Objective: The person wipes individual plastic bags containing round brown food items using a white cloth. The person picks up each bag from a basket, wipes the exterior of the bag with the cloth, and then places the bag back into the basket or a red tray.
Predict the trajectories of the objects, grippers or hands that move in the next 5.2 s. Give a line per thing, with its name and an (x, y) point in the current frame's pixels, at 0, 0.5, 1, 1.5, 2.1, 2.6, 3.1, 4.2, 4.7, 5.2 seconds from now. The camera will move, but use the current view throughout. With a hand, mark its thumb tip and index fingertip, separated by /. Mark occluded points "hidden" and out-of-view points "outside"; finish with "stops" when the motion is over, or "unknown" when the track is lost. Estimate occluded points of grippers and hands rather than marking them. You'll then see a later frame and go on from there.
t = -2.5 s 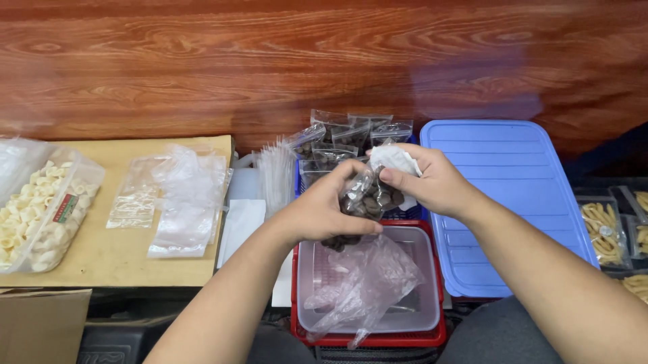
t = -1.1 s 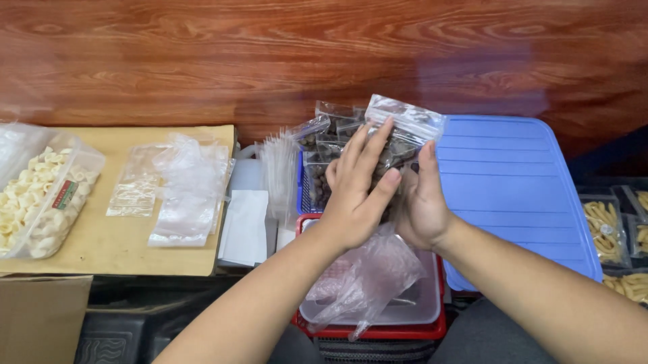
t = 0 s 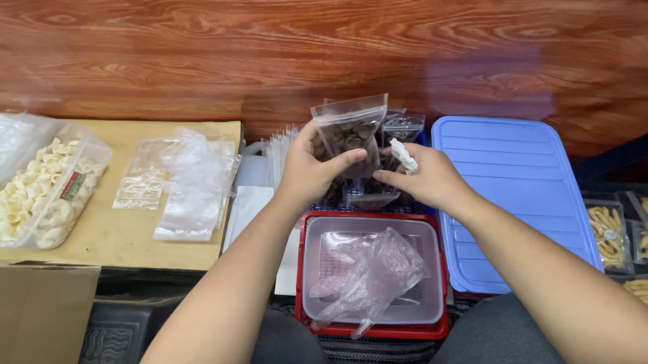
white cloth: (403, 155) (389, 171) (425, 136) (430, 149) (441, 139) (420, 146) (382, 167) (349, 204) (397, 155) (415, 151)
clear bag of brown balls: (350, 140) (333, 180) (329, 181) (335, 174) stops
clear bag of brown balls: hidden (409, 158) (409, 158) (410, 163) (390, 148) (366, 178) (368, 193) (344, 149) (380, 186) (372, 187)
left hand: (366, 153)/(347, 122) (337, 194)/(325, 170) (332, 197)/(311, 160) (342, 146)/(317, 119) (395, 177)/(378, 123) (394, 185)/(386, 153) (375, 137)/(379, 136) (293, 110)/(334, 103) (357, 124)/(398, 133) (400, 195)/(392, 178)
right hand: (376, 177)/(382, 155) (375, 187)/(378, 169) (410, 143)/(412, 133) (422, 161)/(422, 153) (412, 134)/(413, 131) (394, 163)/(395, 145) (365, 186)/(367, 134) (326, 257)/(346, 171) (383, 178)/(405, 122) (386, 163)/(395, 156)

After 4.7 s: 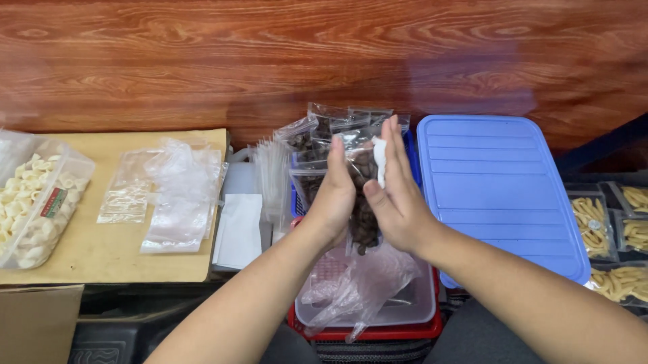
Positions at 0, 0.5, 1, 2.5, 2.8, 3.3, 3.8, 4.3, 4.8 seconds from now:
white cloth: (380, 160) (398, 154) (411, 161) (403, 172) (421, 141) (412, 170) (396, 167) (389, 174) (388, 183)
clear bag of brown balls: (361, 192) (354, 193) (349, 190) (347, 191) (352, 187) (349, 188) (349, 196) (348, 202) (343, 193)
left hand: (338, 131)/(380, 137) (385, 199)/(377, 182) (371, 178)/(366, 174) (367, 178)/(357, 180) (365, 174)/(357, 177) (360, 170)/(354, 176) (366, 185)/(357, 186) (370, 193)/(361, 193) (361, 186)/(355, 182)
right hand: (366, 183)/(385, 126) (371, 167)/(379, 160) (384, 154)/(389, 169) (383, 176)/(398, 196) (415, 126)/(395, 121) (388, 174)/(409, 196) (396, 143)/(375, 139) (380, 148)/(364, 166) (386, 198)/(382, 199)

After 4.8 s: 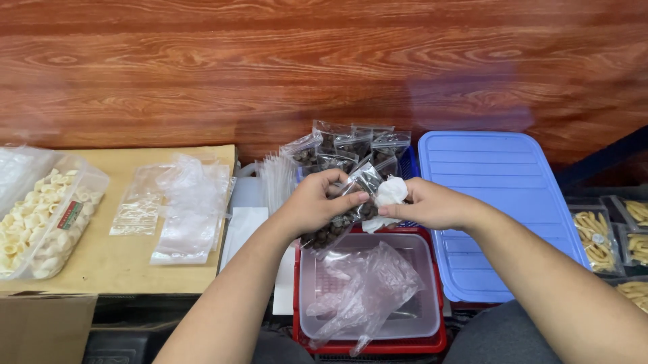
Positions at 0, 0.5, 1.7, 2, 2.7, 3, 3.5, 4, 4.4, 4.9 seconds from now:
white cloth: (390, 196) (430, 160) (421, 187) (410, 170) (371, 183) (373, 178) (353, 162) (365, 149) (413, 153) (390, 158)
clear bag of brown balls: (346, 205) (375, 189) (377, 172) (377, 172) (358, 192) (357, 194) (373, 171) stops
clear bag of brown balls: hidden hidden (330, 171) (330, 171) (330, 171) (330, 171) (306, 167) (298, 159) (308, 177) (378, 197)
clear bag of brown balls: hidden hidden (321, 174) (321, 174) (325, 181) (321, 182) (317, 187) (311, 188) hidden hidden
left hand: (363, 199)/(357, 195) (371, 192)/(363, 180) (295, 168)/(297, 158) (284, 158)/(300, 171) (318, 178)/(317, 177) (313, 181)/(311, 181) (303, 182)/(313, 183) (307, 172)/(307, 179) (366, 188)/(358, 147) (393, 201)/(373, 148)
right hand: (388, 210)/(384, 212) (407, 167)/(406, 169) (415, 204)/(418, 199) (392, 182)/(402, 168) (379, 185)/(375, 184) (369, 184)/(373, 173) (348, 169)/(349, 158) (353, 144)/(354, 139) (389, 140)/(386, 142) (380, 187)/(369, 153)

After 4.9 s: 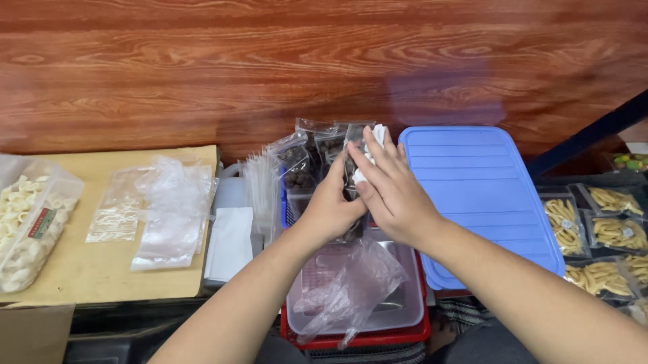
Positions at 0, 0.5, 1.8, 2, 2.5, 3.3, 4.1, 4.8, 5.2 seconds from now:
white cloth: (371, 152) (400, 166) (381, 163) (397, 159) (388, 174) (338, 224) (410, 165) (368, 177) (352, 179)
clear bag of brown balls: (355, 182) (428, 210) (385, 184) (400, 186) (374, 161) (342, 152) (375, 191) (334, 172) (327, 162)
left hand: (375, 194)/(354, 142) (386, 243)/(398, 187) (361, 166)/(371, 160) (379, 172)/(391, 160) (339, 160)/(342, 145) (299, 145)/(324, 133) (367, 194)/(363, 179) (315, 173)/(313, 186) (289, 169)/(278, 159)
right hand: (361, 180)/(350, 147) (389, 166)/(393, 189) (359, 182)/(364, 132) (383, 166)/(379, 129) (409, 138)/(368, 145) (329, 235)/(329, 186) (377, 175)/(378, 169) (364, 180)/(355, 171) (357, 181)/(343, 172)

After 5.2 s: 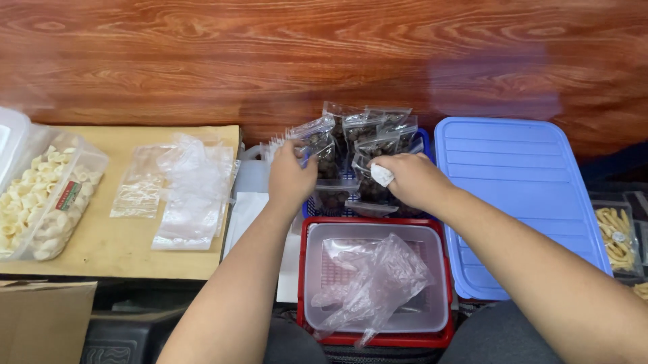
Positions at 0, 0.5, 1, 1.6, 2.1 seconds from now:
white cloth: (382, 174) (374, 182) (386, 150) (421, 137) (399, 158)
clear bag of brown balls: (372, 170) (383, 165) stops
clear bag of brown balls: (322, 158) (325, 159) (347, 156) (375, 175) (372, 209)
left hand: (315, 159)/(304, 148) (323, 165)/(308, 162) (340, 147)/(338, 143) (390, 175)/(384, 142) (415, 227)/(390, 185)
right hand: (386, 176)/(372, 166) (373, 189)/(367, 176) (382, 160)/(378, 125) (409, 129)/(399, 142) (390, 162)/(391, 167)

